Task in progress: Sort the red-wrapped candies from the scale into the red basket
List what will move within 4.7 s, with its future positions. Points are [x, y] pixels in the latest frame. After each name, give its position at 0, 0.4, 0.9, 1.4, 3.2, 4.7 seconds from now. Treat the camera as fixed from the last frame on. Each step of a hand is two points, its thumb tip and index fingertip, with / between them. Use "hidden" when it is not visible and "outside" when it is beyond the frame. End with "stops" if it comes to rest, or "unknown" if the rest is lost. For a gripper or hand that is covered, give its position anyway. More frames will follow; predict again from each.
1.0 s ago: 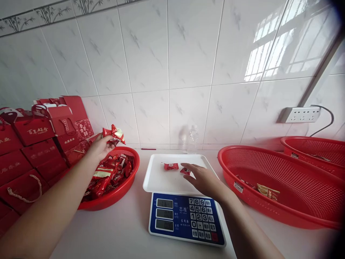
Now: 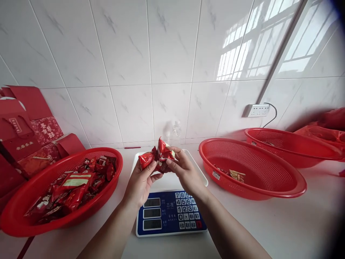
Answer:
dark red square candy: [162, 166] [159, 175] stops
red and yellow snack packet: [147, 159] [136, 155] [165, 173] [174, 173] stops
large red packet with white label: [166, 151] [173, 153] [180, 148] [166, 165] [199, 139] [185, 145]
left hand: [156, 160]/[155, 155] [143, 156]/[140, 153] [168, 183]/[165, 168] [169, 186]/[170, 179] [112, 167]/[112, 165] [94, 206]/[101, 195]
right hand: [167, 160]/[166, 149] [172, 159]/[171, 150] [179, 156]/[177, 145] [172, 172]/[166, 165] [200, 147]/[200, 141] [186, 153]/[187, 147]

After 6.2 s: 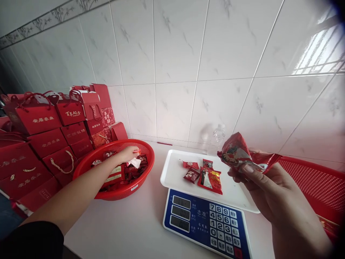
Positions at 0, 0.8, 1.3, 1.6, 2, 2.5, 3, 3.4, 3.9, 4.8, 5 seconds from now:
large red packet with white label: [239, 153] [248, 153] [248, 151] [249, 151] [248, 152] [247, 152] [231, 153] [243, 152] [248, 152] [222, 152] [208, 157]
small bright red candy: hidden [137, 139] [195, 164] [194, 164] [193, 166] stops
orange-red wrapped candy: hidden hidden hidden hidden hidden hidden hidden hidden [134, 146] [186, 162] [194, 169]
small red candy with gold print: hidden hidden hidden hidden hidden hidden hidden hidden hidden [172, 148] [179, 154]
tiny dark red candy: hidden hidden hidden hidden hidden hidden hidden hidden hidden [174, 155] [180, 161]
left hand: [142, 152]/[142, 150] [141, 140]/[139, 144] [202, 163]/[202, 163] [219, 181]/[214, 163] [221, 178]/[213, 167] [147, 166]/[150, 160] [143, 183]/[150, 169] [138, 157]/[139, 149] [138, 142]/[137, 143] [172, 142]/[172, 140] [180, 147]/[180, 144]
right hand: [242, 165]/[241, 154] [249, 163]/[247, 154] [255, 162]/[253, 151] [254, 163]/[252, 151] [253, 164]/[252, 153] [251, 163]/[250, 156] [234, 164]/[231, 156] [247, 164]/[247, 156] [251, 163]/[250, 154] [225, 158]/[220, 151] [210, 159]/[207, 154]

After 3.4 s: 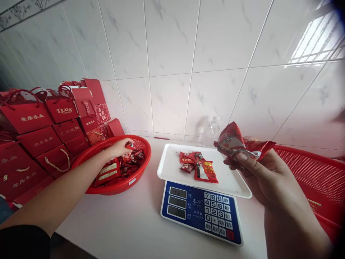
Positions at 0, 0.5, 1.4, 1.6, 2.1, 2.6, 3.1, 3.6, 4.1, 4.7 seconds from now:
large red packet with white label: [234, 142] [240, 141] [215, 143] [202, 148] [206, 148] [201, 149] [191, 155] [151, 133] [154, 134] [160, 136]
orange-red wrapped candy: hidden [130, 142] [179, 155] [187, 162] [191, 158] [192, 163] [194, 168] [195, 172] [192, 167] [192, 157]
small red candy with gold print: hidden hidden [166, 141] [174, 147] [179, 153] [181, 152] [166, 150] [151, 148] [153, 151] [156, 152]
tiny dark red candy: hidden hidden [169, 148] [175, 154] hidden hidden hidden hidden hidden hidden
left hand: [135, 152]/[135, 145] [134, 137]/[133, 138] [166, 135]/[166, 133] [175, 140]/[174, 137] [180, 144]/[178, 144] [179, 143]/[187, 148] [195, 157]/[194, 161] [146, 128]/[147, 130] [149, 130]/[149, 131] [156, 131]/[153, 132]
right hand: [238, 153]/[239, 145] [241, 152]/[241, 143] [218, 148]/[214, 142] [204, 150]/[201, 146] [208, 148]/[208, 146] [206, 152]/[199, 150] [195, 162]/[189, 144] [201, 171]/[196, 163] [195, 173]/[186, 159] [199, 162]/[195, 155]

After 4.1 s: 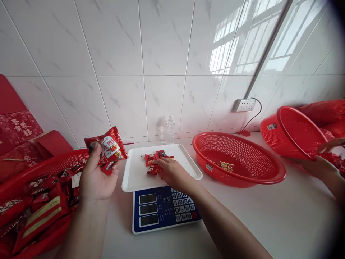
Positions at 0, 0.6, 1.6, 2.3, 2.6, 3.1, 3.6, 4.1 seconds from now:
red and yellow snack packet: [167, 171] [167, 171] [172, 167] [171, 162] [173, 153] [227, 148] [228, 159] [229, 170]
large red packet with white label: [107, 147] [114, 148] [120, 150] [122, 150] [120, 149] [115, 149] [116, 149] [118, 154]
orange-red wrapped candy: [157, 168] [155, 159] [156, 164] stops
small red candy with gold print: [109, 167] [112, 168] [117, 169] [118, 168] [116, 169] [112, 169] [112, 170] [112, 176]
left hand: [99, 143]/[99, 144] [107, 142]/[105, 145] [115, 143]/[111, 146] [118, 144]/[114, 146] [114, 143]/[111, 146] [110, 142]/[108, 144] [109, 143]/[109, 145] [111, 148]/[112, 149]
right hand: [160, 174]/[151, 163] [162, 162]/[158, 157] [175, 168]/[164, 158] [172, 163]/[165, 152] [174, 155]/[166, 146] [232, 146]/[228, 135] [196, 152]/[194, 145] [162, 155]/[158, 153]

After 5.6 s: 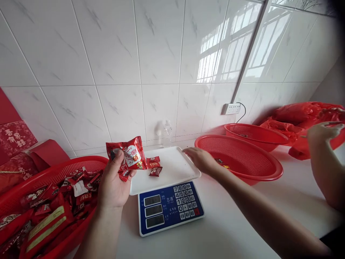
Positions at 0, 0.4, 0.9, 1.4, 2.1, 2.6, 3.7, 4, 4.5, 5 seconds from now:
small red oblong candy: [154, 159] [154, 159] [154, 159] [154, 159] [154, 159] [154, 159] [159, 164] [162, 167] hidden hidden
large red packet with white label: [129, 155] [133, 154] [134, 154] [134, 155] [135, 155] [138, 156] [138, 156] [143, 157] [147, 159] [152, 163]
small bright red candy: [154, 165] [154, 165] [154, 165] [154, 165] [159, 168] [175, 163] hidden hidden hidden hidden
small red candy with gold print: [125, 173] [129, 172] [128, 173] [130, 173] [129, 174] [131, 175] [130, 174] [135, 175] [136, 176] hidden
left hand: [125, 150]/[121, 152] [129, 150]/[128, 153] [128, 150]/[126, 153] [130, 150]/[129, 154] [130, 151]/[128, 153] [133, 151]/[130, 152] [133, 151]/[131, 155] [138, 152]/[135, 154] [141, 153]/[139, 156] [149, 156]/[147, 156]
right hand: [189, 154]/[182, 151] [204, 155]/[199, 152] [158, 175]/[156, 175] [216, 148]/[214, 148] [162, 170]/[155, 170] [176, 164]/[174, 162] [164, 164]/[162, 166] [177, 162]/[171, 160] [158, 171]/[155, 173] [202, 150]/[200, 147]

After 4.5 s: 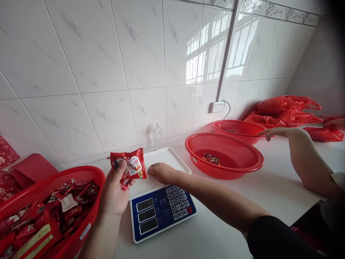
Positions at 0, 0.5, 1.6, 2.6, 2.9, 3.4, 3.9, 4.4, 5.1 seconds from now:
large red packet with white label: [131, 165] [139, 168] [149, 166] [144, 168] [159, 158] [158, 161] stops
small red candy with gold print: [125, 183] hidden hidden hidden [149, 176] stops
tiny dark red candy: hidden hidden hidden [135, 174] [129, 171] [145, 175] [157, 176] stops
left hand: [126, 159]/[126, 162] [136, 161]/[135, 162] [143, 165]/[145, 167] [146, 170]/[145, 165] [134, 175]/[134, 162] [142, 182]/[138, 156] [128, 176]/[133, 162] [101, 193]/[100, 186] [80, 184]/[78, 180]
right hand: [150, 175]/[147, 177] [191, 150]/[189, 147] [151, 162]/[156, 167] [148, 167]/[144, 166] [153, 167]/[145, 162] [143, 178]/[137, 180] [161, 172]/[154, 177] [159, 168]/[152, 163] [160, 166]/[154, 161]

